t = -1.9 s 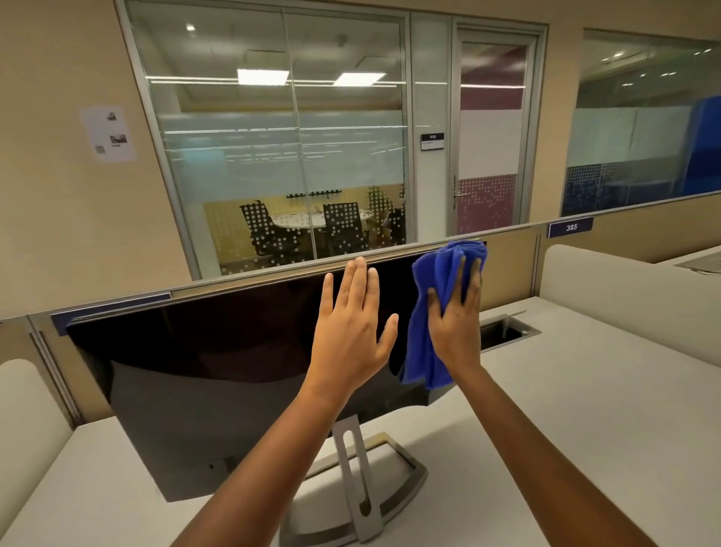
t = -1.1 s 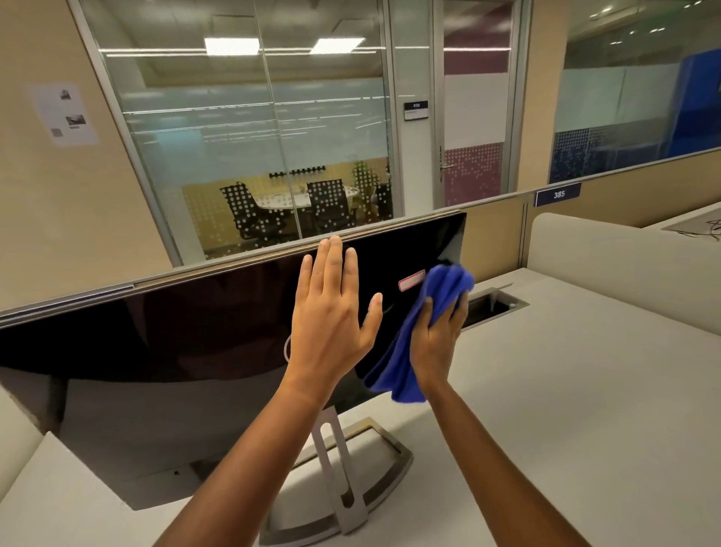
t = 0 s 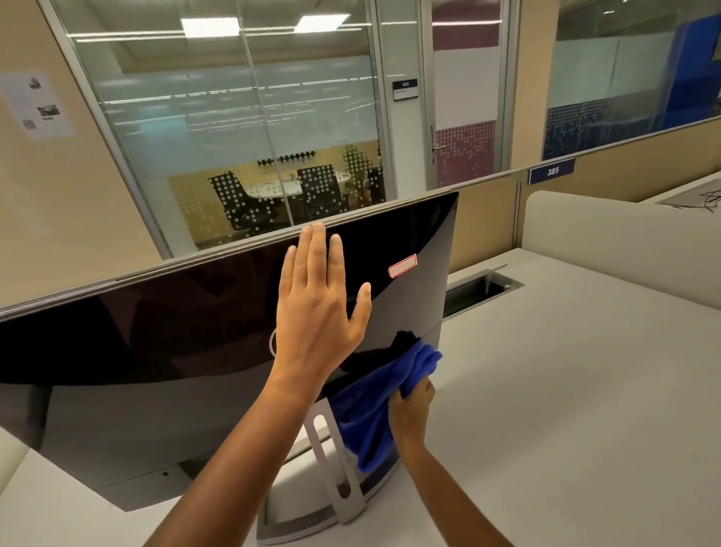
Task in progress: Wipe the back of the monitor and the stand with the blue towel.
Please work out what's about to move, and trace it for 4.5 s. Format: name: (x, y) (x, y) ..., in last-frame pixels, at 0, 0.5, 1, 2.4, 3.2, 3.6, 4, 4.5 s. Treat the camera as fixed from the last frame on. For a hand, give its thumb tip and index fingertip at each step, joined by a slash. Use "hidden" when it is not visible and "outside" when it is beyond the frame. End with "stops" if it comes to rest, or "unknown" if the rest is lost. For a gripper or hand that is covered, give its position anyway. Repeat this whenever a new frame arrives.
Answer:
blue towel: (376, 400) (358, 417) (379, 403) (399, 449) (221, 497) (194, 519) (230, 480) (199, 507)
left hand: (359, 276)/(324, 234) (358, 276)/(323, 234) (357, 276)/(323, 234) (223, 404)/(194, 347) (100, 495)/(57, 464) (92, 491)/(73, 456) (86, 504)/(82, 450) (92, 505)/(70, 464)
right hand: (400, 385)/(412, 370) (376, 397)/(390, 370) (373, 443)/(376, 382) (413, 447)/(420, 404) (251, 439)/(270, 428) outside/(194, 486) (223, 466)/(236, 448) (199, 484)/(213, 448)

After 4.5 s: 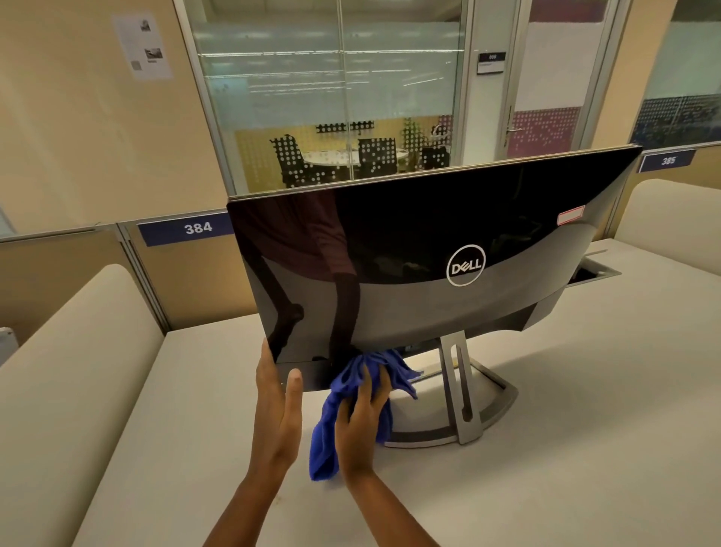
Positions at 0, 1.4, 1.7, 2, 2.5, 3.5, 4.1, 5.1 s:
blue towel: (349, 400) (336, 411) (351, 453) (425, 459) (462, 340) (531, 415) (482, 371) (518, 446)
left hand: (295, 371)/(274, 336) (282, 377)/(267, 342) (287, 389)/(271, 359) (344, 419)/(314, 388) (391, 435)/(360, 401) (409, 444)/(384, 408) (401, 442)/(375, 411) (399, 450)/(382, 415)
right hand: (348, 382)/(360, 355) (339, 400)/(360, 367) (354, 435)/(353, 397) (430, 425)/(430, 388) (444, 360)/(464, 310) (529, 426)/(511, 388) (462, 405)/(456, 384) (499, 418)/(497, 396)

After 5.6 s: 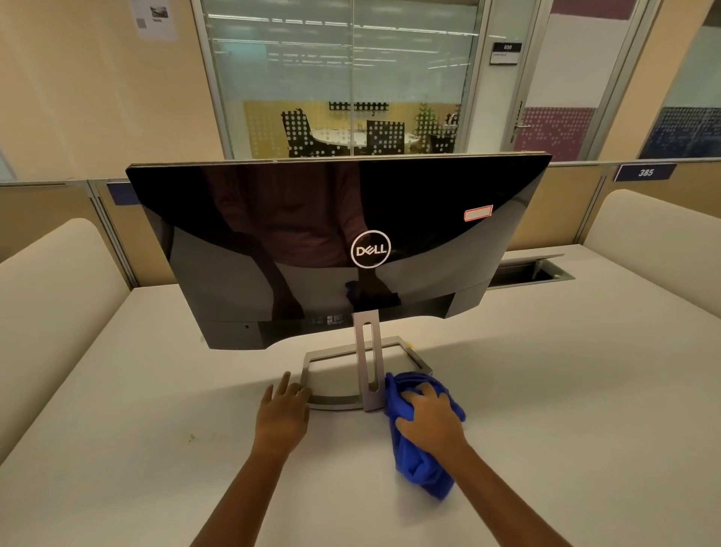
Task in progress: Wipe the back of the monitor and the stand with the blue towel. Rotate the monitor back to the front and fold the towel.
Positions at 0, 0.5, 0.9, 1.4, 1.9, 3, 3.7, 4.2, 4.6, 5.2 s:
blue towel: (417, 434) (436, 407) (401, 420) (382, 396) (353, 444) (314, 426) (343, 444) (428, 422) (418, 460) (401, 529)
left hand: (310, 399)/(312, 382) (312, 401)/(311, 382) (314, 404)/(313, 386) (306, 415)/(311, 386) (286, 415)/(286, 383) (259, 409)/(265, 378) (294, 414)/(293, 381) (312, 417)/(317, 383) (317, 420)/(320, 387) (324, 424)/(323, 391)
right hand: (396, 412)/(400, 389) (409, 396)/(415, 366) (398, 387)/(402, 365) (356, 446)/(373, 384) (350, 415)/(357, 395) (296, 419)/(301, 387) (315, 446)/(312, 409) (420, 395)/(423, 367) (399, 443)/(393, 406) outside/(349, 507)

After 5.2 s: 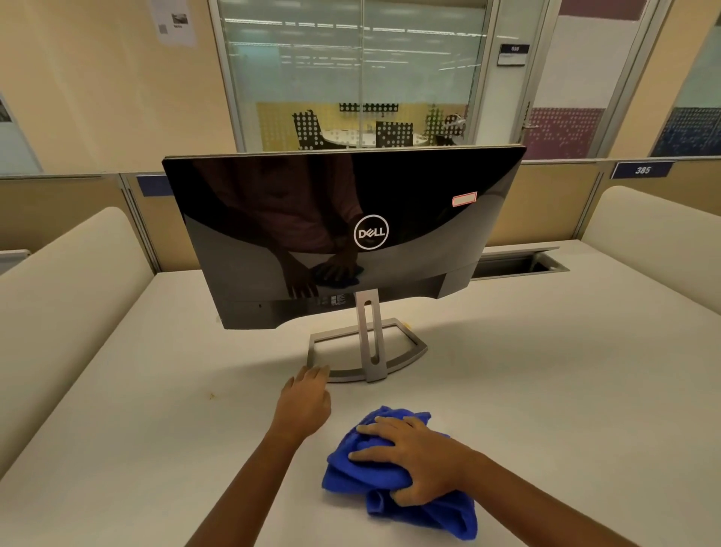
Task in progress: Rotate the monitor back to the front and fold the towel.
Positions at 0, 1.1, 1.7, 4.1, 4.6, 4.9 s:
blue towel: (392, 471) (403, 410) hidden hidden hidden hidden
black Dell monitor: (350, 236) (350, 241) (347, 242) (324, 251) (325, 257) (333, 262)
left hand: (327, 383)/(326, 357) (275, 172)/(250, 145) (278, 161)/(253, 159) unknown
right hand: (384, 491)/(347, 450) (419, 190)/(440, 148) (417, 189)/(432, 148) (305, 203)/(265, 165) (322, 201)/(274, 171) (343, 190)/(297, 181)

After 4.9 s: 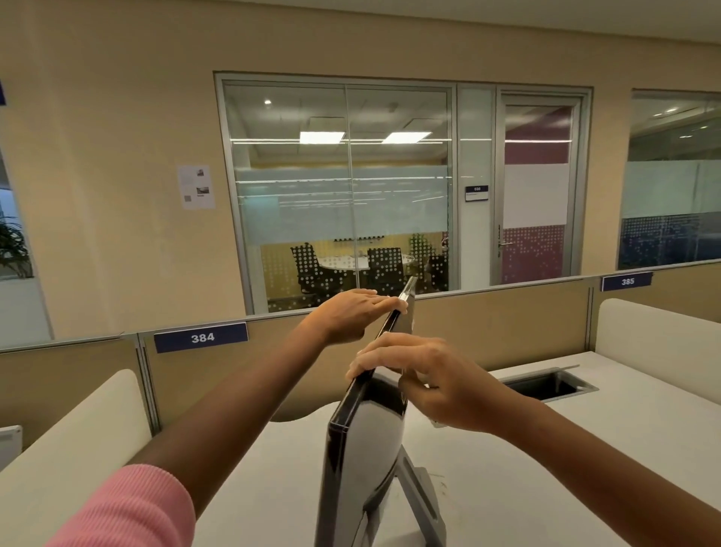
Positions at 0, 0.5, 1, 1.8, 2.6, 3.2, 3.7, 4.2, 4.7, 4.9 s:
black Dell monitor: (372, 434) (388, 440) (385, 439) (401, 438) (397, 427) (397, 437) (390, 431) (387, 431) (391, 422) (392, 424)
right hand: (390, 373)/(345, 369) (431, 367)/(381, 376) (419, 387)/(369, 391) (443, 360)/(404, 377) (421, 340)/(378, 345) (379, 421)/(395, 326) (390, 377)/(436, 342) (452, 385)/(435, 311) (435, 359)/(466, 320) (443, 356)/(468, 315)

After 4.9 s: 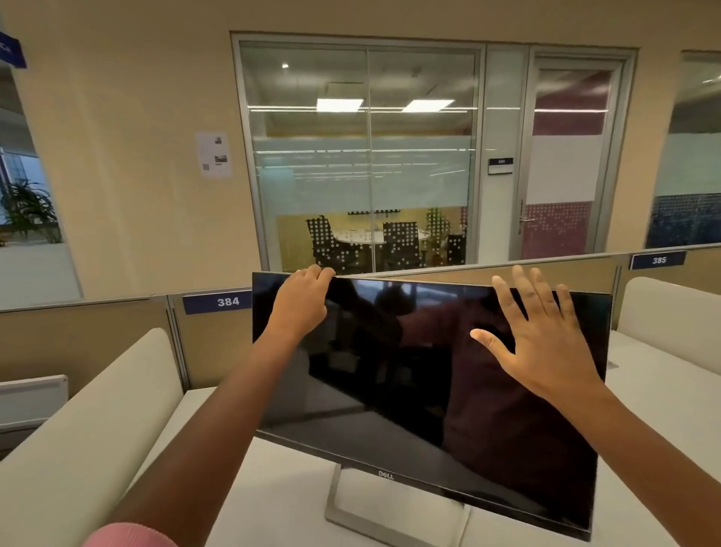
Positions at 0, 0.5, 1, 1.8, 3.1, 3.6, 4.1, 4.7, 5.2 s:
left hand: (316, 292)/(330, 266) (314, 308)/(318, 293) (321, 315)/(322, 298) (345, 386)/(354, 329) (456, 543)/(454, 541) (465, 465)/(474, 473) (432, 505)/(443, 505) outside outside
right hand: (475, 320)/(500, 282) (492, 314)/(496, 266) (498, 308)/(495, 263) (504, 368)/(495, 321) outside/(569, 540) outside/(553, 535) (552, 502)/(570, 503) outside outside

